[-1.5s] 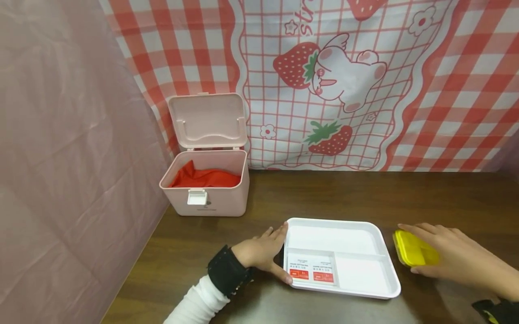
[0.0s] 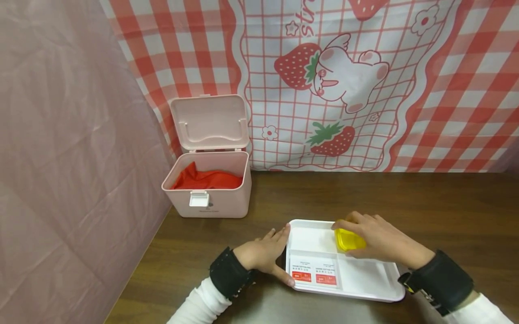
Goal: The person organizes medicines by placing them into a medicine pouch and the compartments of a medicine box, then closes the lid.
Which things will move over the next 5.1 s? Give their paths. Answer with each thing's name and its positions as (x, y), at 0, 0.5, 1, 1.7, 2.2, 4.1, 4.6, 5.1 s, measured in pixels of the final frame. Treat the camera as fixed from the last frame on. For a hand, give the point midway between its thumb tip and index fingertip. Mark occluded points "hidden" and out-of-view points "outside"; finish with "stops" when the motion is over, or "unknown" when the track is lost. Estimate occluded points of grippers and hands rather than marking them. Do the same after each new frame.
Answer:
right hand: (343, 242) (346, 244) (342, 247) (349, 244) (383, 237) unknown

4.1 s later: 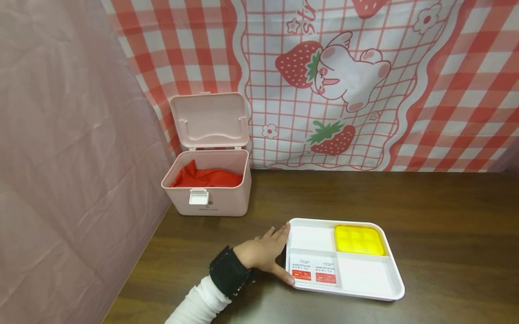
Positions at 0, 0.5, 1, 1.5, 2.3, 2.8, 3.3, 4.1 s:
pink pill case: hidden hidden hidden (388, 232) (323, 233) (316, 234) (319, 237) (320, 237)

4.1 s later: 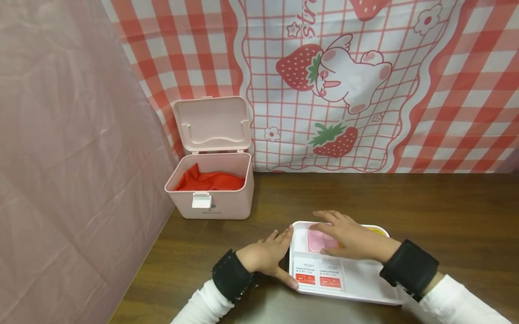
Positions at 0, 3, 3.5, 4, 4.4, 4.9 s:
blister pack of green capsules: hidden hidden hidden (483, 247) (428, 241) (386, 244)

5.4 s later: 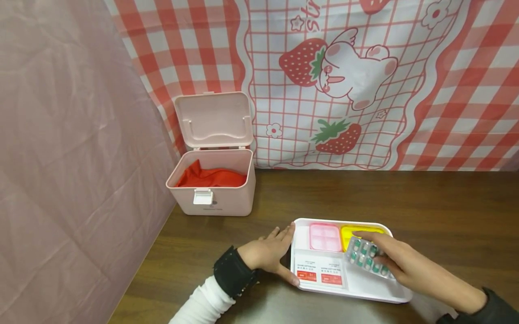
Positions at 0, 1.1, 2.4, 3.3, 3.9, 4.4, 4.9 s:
yellow pill case: (362, 235) (362, 235) (362, 235) (362, 235) (365, 240) (354, 223) (327, 186)
pink pill case: (325, 238) (325, 238) (325, 238) (325, 238) (323, 235) (313, 220) (285, 185)
blister pack of green capsules: (371, 259) (373, 279) (374, 281) (374, 281) (371, 280) (359, 261) (330, 219)
white compartment tray: (347, 258) (347, 258) (347, 258) (348, 258) (346, 257) (333, 239) (304, 202)
right hand: (368, 247) (367, 271) (396, 259) (398, 256) (396, 255) (384, 235) (357, 196)

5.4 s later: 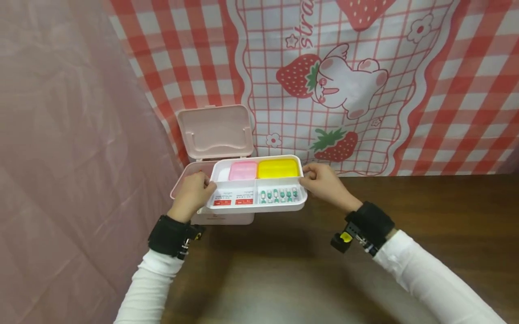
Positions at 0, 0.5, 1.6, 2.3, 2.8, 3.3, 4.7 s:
yellow pill case: (278, 169) (243, 161) (233, 166) (234, 168) (234, 168) (239, 171) (271, 193)
pink pill case: (243, 171) (212, 161) (206, 167) (207, 170) (207, 170) (211, 173) (237, 195)
blister pack of green capsules: (279, 195) (240, 185) (229, 187) (231, 189) (231, 189) (237, 192) (271, 222)
white compartment tray: (256, 183) (221, 173) (214, 177) (215, 179) (215, 180) (220, 182) (250, 207)
pink medicine box with hinged lid: (215, 193) (215, 193) (215, 193) (215, 193) (216, 192) (220, 195) (251, 223)
left hand: (216, 186) (184, 171) (182, 175) (185, 177) (186, 176) (189, 180) (212, 205)
right hand: (303, 176) (262, 172) (250, 180) (251, 180) (252, 173) (259, 175) (296, 201)

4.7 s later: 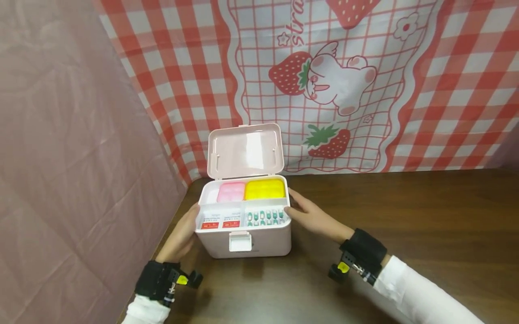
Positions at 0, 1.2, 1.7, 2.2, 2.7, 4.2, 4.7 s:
yellow pill case: (264, 190) (327, 206) (356, 210) (366, 209) stops
pink pill case: (231, 192) (286, 205) (312, 207) (321, 207) stops
blister pack of green capsules: (265, 218) (331, 243) (363, 249) (373, 248) stops
white compartment tray: (244, 204) (305, 223) (334, 226) (345, 226) stops
pink medicine box with hinged lid: (245, 219) (305, 236) (334, 241) (345, 241) stops
left hand: (206, 202) (259, 211) (282, 214) (291, 207) (295, 189) (295, 168) (293, 161)
right hand: (289, 196) (360, 220) (393, 224) (404, 221) (393, 195) (385, 176) (395, 167)

